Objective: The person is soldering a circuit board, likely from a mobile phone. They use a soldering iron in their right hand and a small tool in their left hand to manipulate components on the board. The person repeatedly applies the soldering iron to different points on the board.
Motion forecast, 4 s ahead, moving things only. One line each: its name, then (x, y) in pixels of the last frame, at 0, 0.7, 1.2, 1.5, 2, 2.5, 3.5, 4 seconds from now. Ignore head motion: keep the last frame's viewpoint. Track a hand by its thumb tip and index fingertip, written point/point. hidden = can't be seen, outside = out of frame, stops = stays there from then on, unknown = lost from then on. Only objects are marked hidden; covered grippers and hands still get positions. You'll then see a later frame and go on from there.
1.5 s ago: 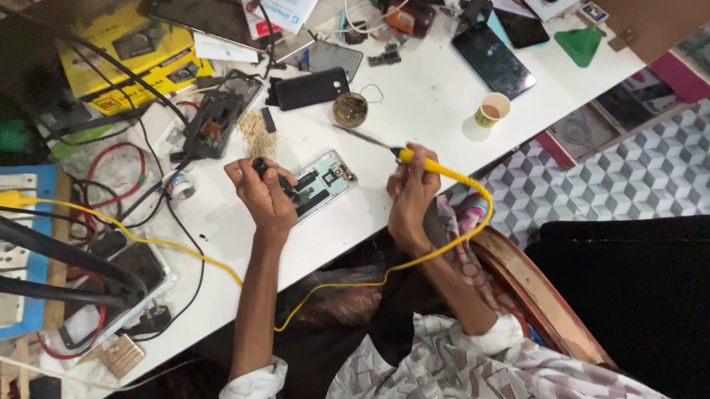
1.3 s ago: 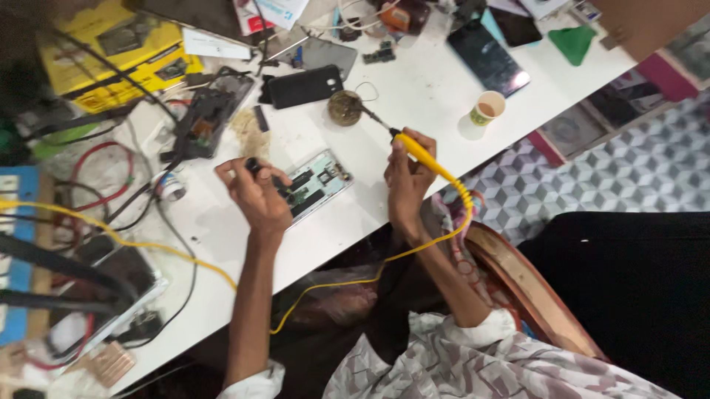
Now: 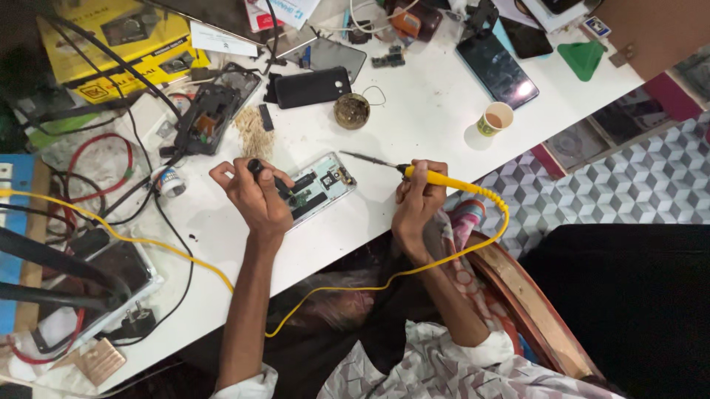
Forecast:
yellow soldering iron: (422, 174) (423, 168) (400, 175) (393, 173) (392, 174) (378, 184) (341, 165) (340, 169)
left hand: (269, 168)/(269, 169) (263, 168)/(262, 161) (270, 170)/(272, 165) (268, 166)/(270, 160) (266, 167)/(269, 158) (260, 164)/(254, 140) (260, 173)/(266, 165) (267, 171)/(276, 168)
right hand: (424, 169)/(416, 172) (423, 162)/(415, 169) (403, 162)/(393, 171) (393, 160)/(385, 170) (390, 161)/(383, 171) (373, 172)/(373, 180) (324, 174)/(320, 161) (331, 181)/(317, 161)

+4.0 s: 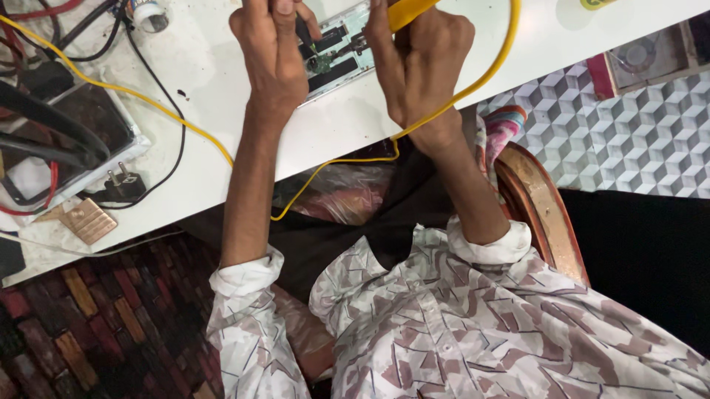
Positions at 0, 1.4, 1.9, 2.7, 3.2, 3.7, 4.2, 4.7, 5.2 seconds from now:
yellow soldering iron: (402, 13) outside outside (451, 60) (453, 63) (440, 69) (464, 67) (487, 53) (460, 65)
small black screwdriver: (300, 27) (296, 11) (294, 16) (297, 15) (301, 10) (299, 13) (303, 10) (300, 19) (284, 32)
right hand: (381, 33)/outside outside outside (465, 39)/(441, 53) (465, 43)/(441, 55) (443, 64)/(424, 74) (474, 55)/(453, 63) (504, 30)/(479, 37) (475, 43)/(457, 49)

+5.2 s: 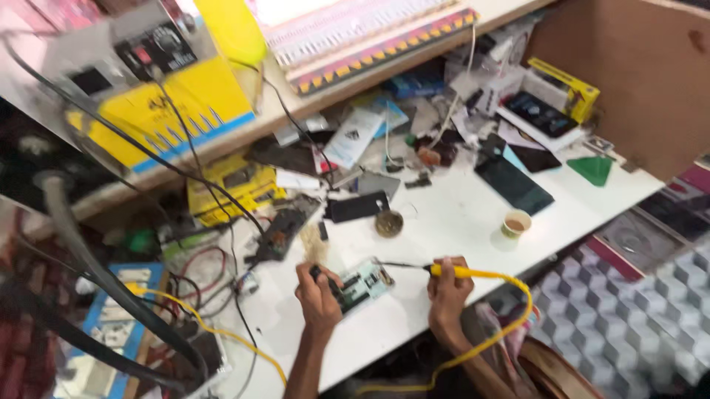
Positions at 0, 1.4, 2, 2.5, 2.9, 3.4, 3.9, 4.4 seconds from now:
yellow soldering iron: (445, 270) (444, 257) (443, 261) (444, 253) (448, 281) (453, 261) stops
small black screwdriver: (326, 282) (322, 269) (321, 267) (325, 262) (330, 282) (330, 269) (334, 277) (331, 275)
right hand: (448, 256)/(439, 262) (447, 243)/(439, 255) (446, 248)/(437, 258) (446, 245)/(438, 255) (450, 255)/(442, 266) (455, 251)/(447, 262) (453, 242)/(444, 253) (456, 244)/(448, 255)

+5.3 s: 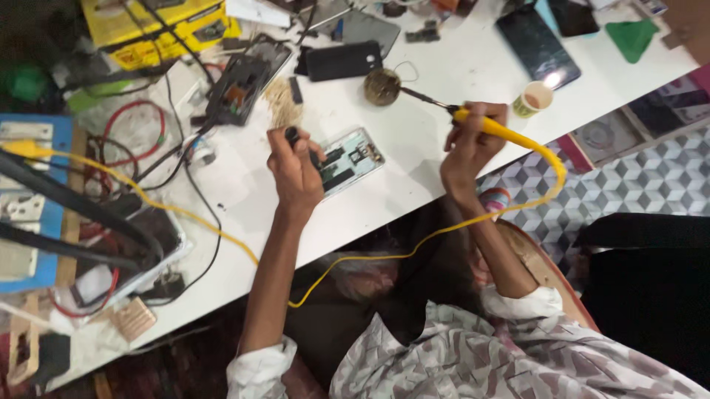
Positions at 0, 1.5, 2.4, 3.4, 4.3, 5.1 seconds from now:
yellow soldering iron: (472, 120) (453, 128) (441, 147) (441, 152) (447, 129) (444, 144)
small black screwdriver: (305, 147) (296, 141) (304, 146) (303, 132) (298, 124) (315, 134)
left hand: (300, 136)/(302, 135) (289, 133)/(294, 128) (297, 135)/(299, 136) (297, 119)/(294, 123) (283, 127)/(291, 118) (305, 125)/(314, 122)
right hand: (478, 106)/(469, 111) (465, 117)/(451, 121) (448, 138)/(436, 140) (445, 139)/(434, 147) (459, 121)/(449, 126) (450, 126)/(437, 143)

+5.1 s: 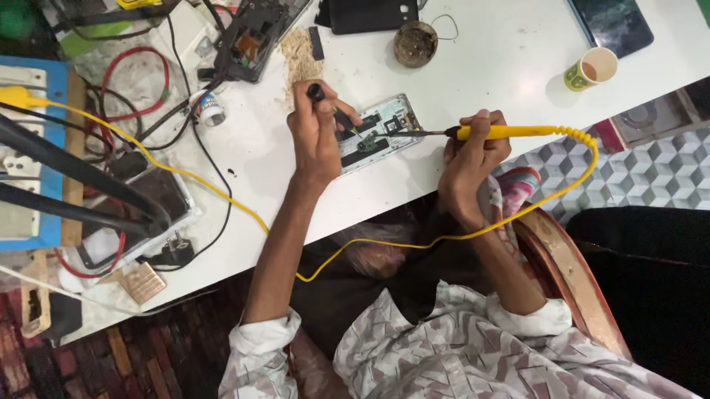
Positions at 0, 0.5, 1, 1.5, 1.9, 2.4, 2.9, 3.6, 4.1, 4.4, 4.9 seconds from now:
yellow soldering iron: (477, 132) (472, 134) (470, 139) (469, 136) (468, 135) (460, 141) (434, 133) (422, 127) (400, 143) (404, 131) (402, 146)
small black screwdriver: (333, 110) (336, 114) (332, 117) (335, 117) (335, 118) (333, 119) (339, 123) (332, 127) (328, 128) (321, 127) (327, 141)
left hand: (322, 99)/(332, 94) (328, 104)/(335, 100) (322, 106)/(332, 102) (328, 108)/(335, 101) (330, 108)/(333, 100) (329, 110)/(333, 101) (336, 109)/(340, 103) (332, 114)/(329, 108) (326, 120)/(325, 118) (321, 119)/(319, 114) (327, 126)/(327, 120)
right hand: (488, 112)/(469, 129) (479, 116)/(462, 130) (480, 116)/(463, 134) (478, 116)/(460, 132) (479, 115)/(461, 131) (469, 116)/(452, 137) (418, 125)/(419, 107) (401, 149)/(400, 111) (382, 157)/(376, 126) (389, 145)/(384, 114) (384, 137)/(382, 131)

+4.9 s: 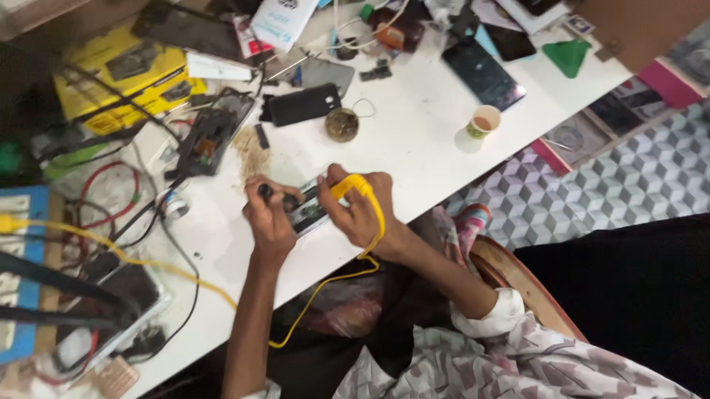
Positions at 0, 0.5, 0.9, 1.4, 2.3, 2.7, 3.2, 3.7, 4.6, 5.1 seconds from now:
yellow soldering iron: (338, 190) (346, 165) (345, 168) (424, 156) (409, 121) (417, 159) (397, 172) (396, 170) stops
small black screwdriver: (280, 197) (276, 186) stops
left hand: (275, 186)/(277, 180) (273, 179)/(279, 174) (272, 181)/(278, 172) (274, 182)/(277, 174) (276, 180)/(280, 173) (267, 179)/(271, 169) (269, 180)/(275, 168) (267, 176)/(268, 163) (271, 181)/(274, 165) (267, 177)/(274, 171)
right hand: (321, 185)/(319, 180) (322, 168)/(321, 169) (320, 164)/(341, 181) (400, 144)/(407, 145) (396, 120)/(397, 117) (415, 146)/(408, 153) (398, 156)/(391, 168) (397, 156)/(390, 167) (396, 154)/(388, 166) (391, 154)/(384, 164)

